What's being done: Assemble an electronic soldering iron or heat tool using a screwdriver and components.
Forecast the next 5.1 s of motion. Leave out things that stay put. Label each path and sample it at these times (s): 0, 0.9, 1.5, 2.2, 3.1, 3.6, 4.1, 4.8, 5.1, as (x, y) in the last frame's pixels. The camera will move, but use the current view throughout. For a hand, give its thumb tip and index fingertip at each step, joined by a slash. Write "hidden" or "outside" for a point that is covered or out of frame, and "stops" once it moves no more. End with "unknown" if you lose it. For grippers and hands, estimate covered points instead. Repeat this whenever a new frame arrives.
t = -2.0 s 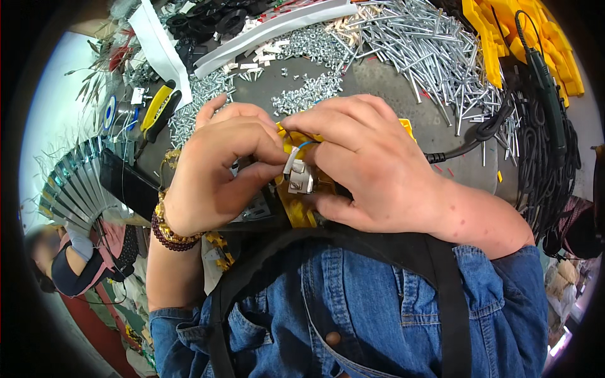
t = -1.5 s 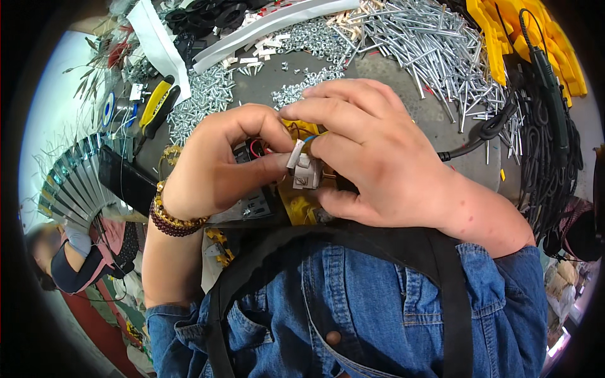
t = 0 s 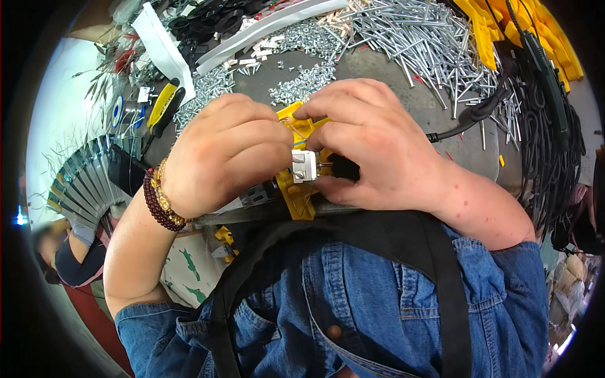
yellow heat tool housing: (301, 184) (294, 180) (294, 180) (294, 180) (301, 167) (309, 168) (303, 165) stops
white wired thermostat switch: (304, 165) (289, 160) (295, 157) (294, 157) (295, 147) (301, 153) (294, 160) stops
metal heating plate: (246, 198) hidden hidden hidden (199, 195) stops
left hand: (263, 168)/(275, 157) (262, 168)/(264, 156) (267, 181)/(278, 166) (260, 173)/(268, 159) (296, 187)/(267, 151) (297, 189)/(269, 143) (295, 189)/(258, 132) (296, 185)/(253, 128) (297, 187)/(253, 123)
right hand: (326, 178)/(319, 144) (307, 177)/(306, 152) (306, 171)/(310, 150) (306, 169)/(313, 152) (299, 159)/(306, 134) (309, 154)/(309, 128) (316, 165)/(298, 126) (327, 163)/(283, 137) (324, 162)/(277, 145)

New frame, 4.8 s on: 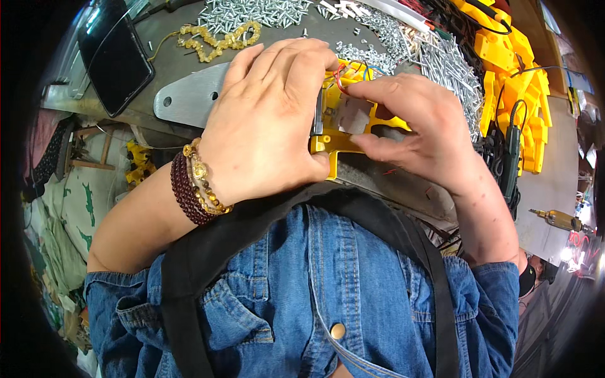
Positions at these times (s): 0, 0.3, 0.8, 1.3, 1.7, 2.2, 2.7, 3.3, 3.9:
yellow heat tool housing: (338, 128) (343, 126) (344, 126) (357, 125) (357, 123) (356, 118) (355, 114) (354, 129) (356, 146)
white wired thermostat switch: (354, 115) (355, 114) (358, 121) (366, 124) (365, 120) (372, 118) (371, 117) (371, 127) (386, 133)
metal heating plate: (189, 98) (193, 97) (302, 118) (300, 111) (296, 107) (297, 108) (301, 111) (131, 112) (134, 118)
left hand: (312, 141)/(333, 61) (312, 144)/(336, 57) (296, 133)/(346, 43) (298, 122)/(385, 40) (300, 123)/(390, 36) (301, 120)/(386, 34) (310, 140)/(380, 30) (330, 123)/(361, 55) (301, 128)/(394, 46)
right hand: (367, 134)/(359, 89) (371, 132)/(349, 92) (378, 139)/(358, 100) (383, 144)/(366, 99) (382, 137)/(368, 93) (378, 132)/(380, 93) (379, 132)/(380, 93) (387, 140)/(389, 104) (389, 139)/(403, 107)

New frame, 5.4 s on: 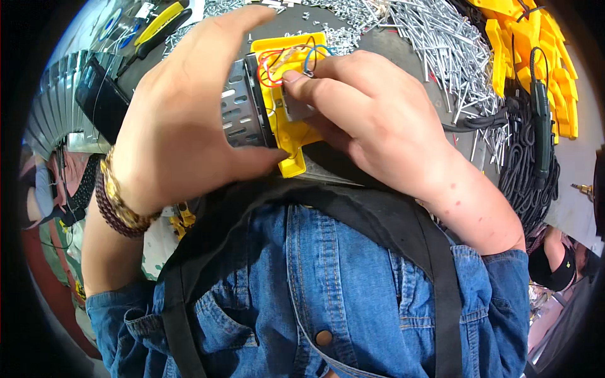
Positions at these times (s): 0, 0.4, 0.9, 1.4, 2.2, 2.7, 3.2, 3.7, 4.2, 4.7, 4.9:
yellow heat tool housing: (288, 118) (289, 121) (315, 104) (315, 94) (339, 139) (336, 141) (330, 152) (332, 147) (333, 148) stops
metal heating plate: (238, 109) (200, 141) (216, 145) (205, 131) (186, 107) (181, 108) (167, 116) (164, 116) (166, 116) stops
dark green electric screwdriver: (542, 128) (542, 128) (542, 128) (555, 118) hidden hidden (542, 30) (531, 16) (521, 15) (512, 5) (503, 8)
small silver screw: hidden hidden hidden hidden hidden hidden (299, 80) (250, 77) stops
left hand: (250, 138)/(284, 18) (284, 108)/(256, 65) (290, 117)/(282, 50) (240, 118)/(269, 12) (282, 144)/(290, 111) (292, 148)/(292, 125) (283, 135)/(302, 104) (276, 126)/(297, 94) (277, 132)/(295, 97) stops
right hand: (316, 112)/(300, 88) (321, 109)/(308, 68) (327, 117)/(357, 58) (522, 113)/(542, 98) outside unknown

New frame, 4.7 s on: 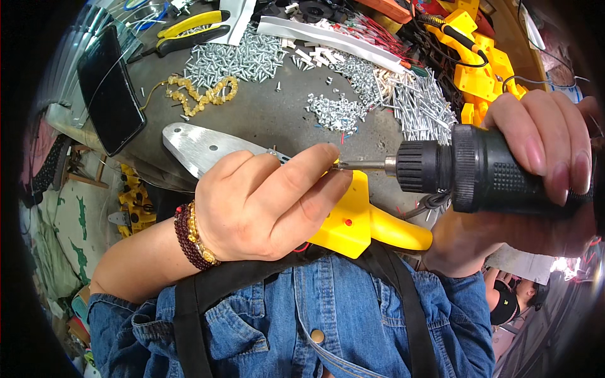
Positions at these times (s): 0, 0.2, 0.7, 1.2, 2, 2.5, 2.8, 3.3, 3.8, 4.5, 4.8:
yellow heat tool housing: (350, 214) (348, 213) (343, 214) (343, 216) (378, 154) (387, 137) (374, 148) (377, 134) (336, 218) (342, 194) (347, 198)
metal heating plate: (205, 148) (204, 149) (211, 153) (211, 155) (183, 116) hidden hidden hidden (203, 124) (227, 135) (252, 165)
dark green electric screwdriver: (496, 170) (491, 167) (453, 115) (401, 87) (399, 50) (401, 37) (414, 40) outside (395, 67) (505, 146) (510, 199)
small silver screw: (336, 165) (334, 167) (321, 184) (317, 187) hidden hidden hidden hidden hidden hidden (310, 169)
left hand: (298, 186)/(329, 169) (295, 186)/(326, 170) (291, 216)/(310, 212) (301, 212)/(312, 219) (322, 158)/(326, 154) (340, 127)/(339, 120) (344, 133)/(351, 40) (335, 109)/(329, 44) (299, 196)/(295, 182) (296, 211)/(324, 175) (299, 117)/(299, 103)
right hand: (579, 221)/(572, 102) (577, 221)/(571, 109) (536, 95)/(465, 39) outside (424, 2)/(401, 6) (419, 4)/(392, 2) (428, 3)/outside outside (429, 6)/outside (588, 206)/(594, 141) (544, 252)/(563, 177)

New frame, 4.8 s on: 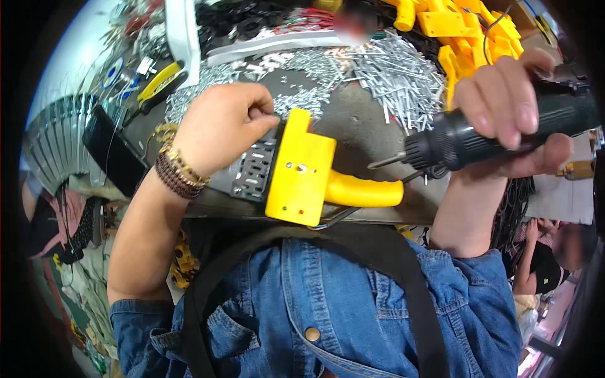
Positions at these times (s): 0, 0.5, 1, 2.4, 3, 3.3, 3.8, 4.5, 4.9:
yellow heat tool housing: (310, 178) (310, 178) (310, 178) (311, 180) (310, 179) (320, 178) (318, 179) (302, 153) (300, 175)
white wired thermostat switch: hidden hidden hidden hidden hidden hidden hidden (280, 169) (281, 184)
metal heating plate: (236, 177) (236, 177) (236, 177) (186, 169) (186, 174) (196, 179) (194, 176) (204, 190) (226, 204)
dark green electric screwdriver: (501, 125) (534, 128) (504, 191) (454, 127) (441, 111) (422, 74) (385, 40) (526, 112) (505, 146)
black power cord: (430, 173) (430, 173) (430, 173) (430, 173) (430, 173) (430, 173) (430, 173) (430, 173) (401, 171)
small silver screw: (289, 165) hidden hidden (308, 162) (306, 161) (312, 160) (299, 162) hidden hidden
small silver screw: hidden hidden (321, 169) (268, 185) (249, 191) (256, 196) (324, 165) hidden hidden
left hand: (263, 124)/(259, 112) (276, 148)/(266, 143) (309, 167)/(308, 163) (297, 221)/(297, 143) (300, 215)/(294, 142) (305, 215)/(301, 144) (299, 217)/(299, 143) (250, 132)/(260, 144) (275, 150)/(267, 148)
right hand: (563, 178)/(543, 61) (541, 168)/(528, 72) (564, 273)/(593, 158) (352, 184)/(338, 60) (417, 227)/(285, 36) (490, 232)/(210, 34) (494, 142)/(238, 6) (514, 119)/(525, 109) (403, 174)/(405, 164)

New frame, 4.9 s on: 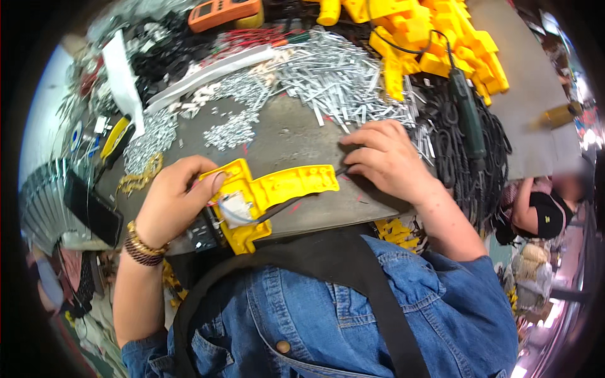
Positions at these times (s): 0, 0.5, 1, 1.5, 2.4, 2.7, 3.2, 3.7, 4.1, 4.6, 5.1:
yellow heat tool housing: (248, 197) (259, 199) (243, 207) (240, 220) (243, 214) (246, 203) (258, 205) (261, 198) (262, 196) (263, 187) (256, 179)
metal heating plate: (194, 236) (197, 238) (146, 247) (142, 236) (146, 236) (145, 237) (158, 231) (161, 228) (161, 230) (165, 230) (167, 226)
black power cord: (345, 170) (358, 168) (358, 168) (358, 168) (358, 168) (358, 168) (369, 171) (381, 173) (290, 190) (286, 179) (291, 181)
left hand: (220, 179)/(216, 178) (225, 179)/(217, 175) (241, 248)/(210, 228) (232, 225)/(194, 203) (233, 236)/(200, 168) (232, 239)/(218, 176) (259, 235)/(250, 191) (264, 227)/(255, 204) (254, 198)/(249, 194) (264, 220)/(269, 200) (269, 226)/(274, 198)
right hand: (355, 170)/(354, 160) (232, 181)/(243, 159) (237, 237)/(209, 184) (236, 222)/(225, 189) (258, 218)/(218, 174) (266, 216)/(240, 183) (291, 216)/(280, 208) (292, 221)/(278, 212) (316, 191)/(303, 183) (315, 183)/(306, 176) (317, 196)/(305, 181)

